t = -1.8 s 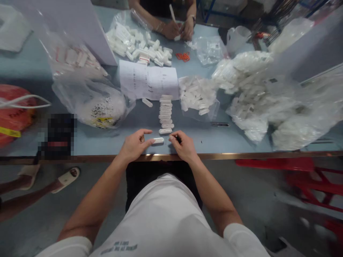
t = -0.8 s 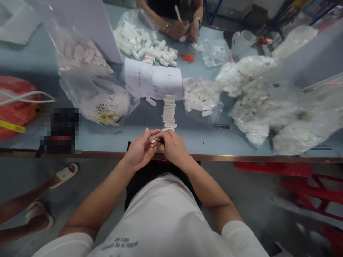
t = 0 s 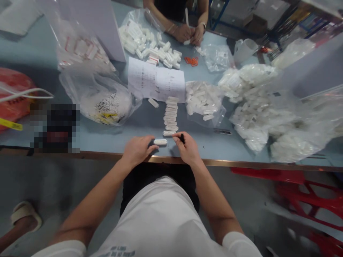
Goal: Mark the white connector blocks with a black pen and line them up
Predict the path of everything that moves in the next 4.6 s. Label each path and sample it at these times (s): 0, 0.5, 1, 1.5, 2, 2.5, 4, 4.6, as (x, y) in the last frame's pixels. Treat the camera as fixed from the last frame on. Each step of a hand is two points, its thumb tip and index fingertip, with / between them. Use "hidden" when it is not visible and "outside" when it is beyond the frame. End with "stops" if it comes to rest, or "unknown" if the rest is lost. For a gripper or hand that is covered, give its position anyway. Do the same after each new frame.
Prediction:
black pen: (181, 138) (164, 143) (161, 144) (162, 144) (159, 146) (160, 144) (172, 140) (166, 146)
right hand: (176, 138)/(173, 137) (164, 142)/(158, 142) (162, 142)/(158, 143) (163, 143)/(158, 143) (162, 144)/(158, 143) (164, 143)/(157, 140) (165, 138)/(165, 140) (160, 144)/(159, 146)

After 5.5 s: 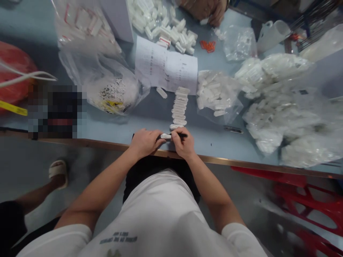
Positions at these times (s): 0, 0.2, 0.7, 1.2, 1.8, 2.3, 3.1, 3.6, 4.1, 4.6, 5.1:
white connector block: (166, 136) (166, 135) (166, 135) (166, 135) (166, 135) (166, 135) (166, 135) (162, 125) (162, 123) (161, 125) (160, 125)
black pen: (181, 135) (184, 135) (185, 131) (179, 109) (174, 111) (172, 113) (183, 105) (184, 108) (173, 120) (166, 125) (166, 131)
left hand: (165, 139)/(160, 135) (164, 139)/(159, 131) (149, 121)/(152, 114) (161, 92)/(165, 96) (164, 102)/(164, 103) (165, 108)/(166, 105) (162, 121)/(163, 122) (160, 129)/(158, 122) (160, 127)/(157, 121) (160, 128)/(156, 123) (159, 128)/(155, 122)
right hand: (173, 133)/(171, 135) (179, 133)/(176, 136) (180, 123)/(176, 122) (174, 102)/(170, 97) (169, 108)/(165, 106) (167, 108)/(163, 107) (177, 103)/(176, 102) (175, 105)/(171, 104) (168, 118)/(165, 120) (164, 122)/(161, 124) (163, 125)/(161, 126)

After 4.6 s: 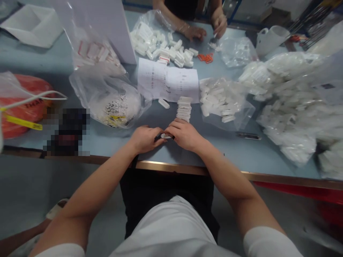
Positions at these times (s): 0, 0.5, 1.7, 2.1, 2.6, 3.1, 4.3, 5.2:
black pen: (171, 136) (171, 142) (175, 133) (173, 130) (171, 134) (173, 137) (174, 142) (172, 134)
left hand: (165, 139)/(161, 134) (165, 139)/(160, 134) (154, 123)/(154, 120) (161, 126)/(162, 127) (164, 131)/(162, 137) (149, 117)/(153, 117) (151, 122)/(153, 117) (159, 124)/(158, 126)
right hand: (168, 132)/(166, 135) (167, 136)/(166, 137) (172, 126)/(166, 124) (167, 124)/(162, 124) (167, 130)/(162, 132) (171, 130)/(169, 133) (171, 135)/(168, 136) (166, 127)/(160, 127)

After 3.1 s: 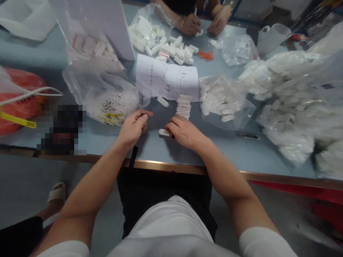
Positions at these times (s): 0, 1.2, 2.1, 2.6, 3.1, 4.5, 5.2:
left hand: (148, 116)/(151, 115) (149, 121)/(151, 115) (158, 123)/(157, 125) (160, 125)/(161, 123) (161, 126)/(160, 124) (154, 120)/(152, 119) (159, 124)/(157, 123)
right hand: (170, 129)/(168, 132) (170, 134)/(166, 135) (165, 126)/(159, 126) (163, 125)/(160, 127) (162, 127)/(159, 127) (169, 131)/(166, 134) (171, 126)/(165, 127)

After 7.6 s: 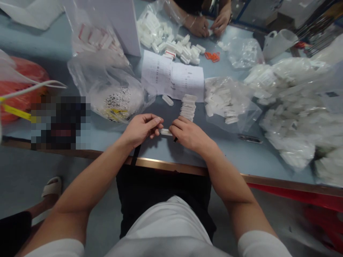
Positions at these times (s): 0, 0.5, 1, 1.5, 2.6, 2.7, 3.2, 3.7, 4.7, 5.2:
black pen: (175, 139) (178, 141) (181, 136) (181, 134) (177, 140) (180, 140) (184, 136) (175, 135) (182, 137) (178, 140)
left hand: (164, 119)/(162, 122) (164, 119)/(161, 122) (165, 123)/(162, 124) (168, 128)/(165, 130) (164, 121)/(161, 125) (163, 120)/(160, 124) (154, 122)/(159, 116) (158, 116)/(163, 116) (157, 114)/(158, 115) (166, 136)/(163, 128)
right hand: (173, 131)/(172, 135) (174, 135)/(170, 135) (177, 126)/(168, 126) (171, 127)/(165, 127) (174, 131)/(173, 134) (175, 133)/(172, 134) (178, 129)/(170, 129) (169, 125)/(164, 125) (180, 130)/(178, 134) (175, 132)/(176, 137)

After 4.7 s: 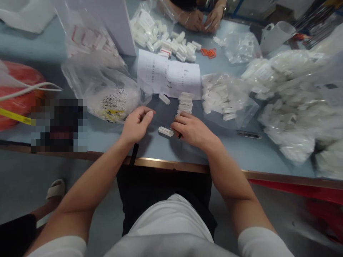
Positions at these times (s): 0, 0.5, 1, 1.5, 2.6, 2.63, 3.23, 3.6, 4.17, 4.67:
black pen: (180, 136) (176, 138) (178, 140) (183, 132) (178, 129) (178, 129) (174, 133) (177, 140) (180, 133) (179, 130)
left hand: (154, 113)/(154, 115) (164, 135)/(161, 128) (163, 134)/(159, 127) (153, 113)/(153, 115) (139, 92)/(143, 94) (134, 89)/(137, 91) (117, 92)/(117, 88) (120, 105)/(120, 103) (123, 92)/(121, 95) (126, 86)/(124, 91)
right hand: (177, 128)/(175, 133) (172, 131)/(174, 135) (175, 132)/(171, 131) (178, 123)/(171, 121) (178, 127)/(173, 127) (179, 128)/(173, 129) (176, 128)/(171, 130) (175, 133)/(172, 134) (180, 124)/(174, 124) (180, 122)/(173, 121)

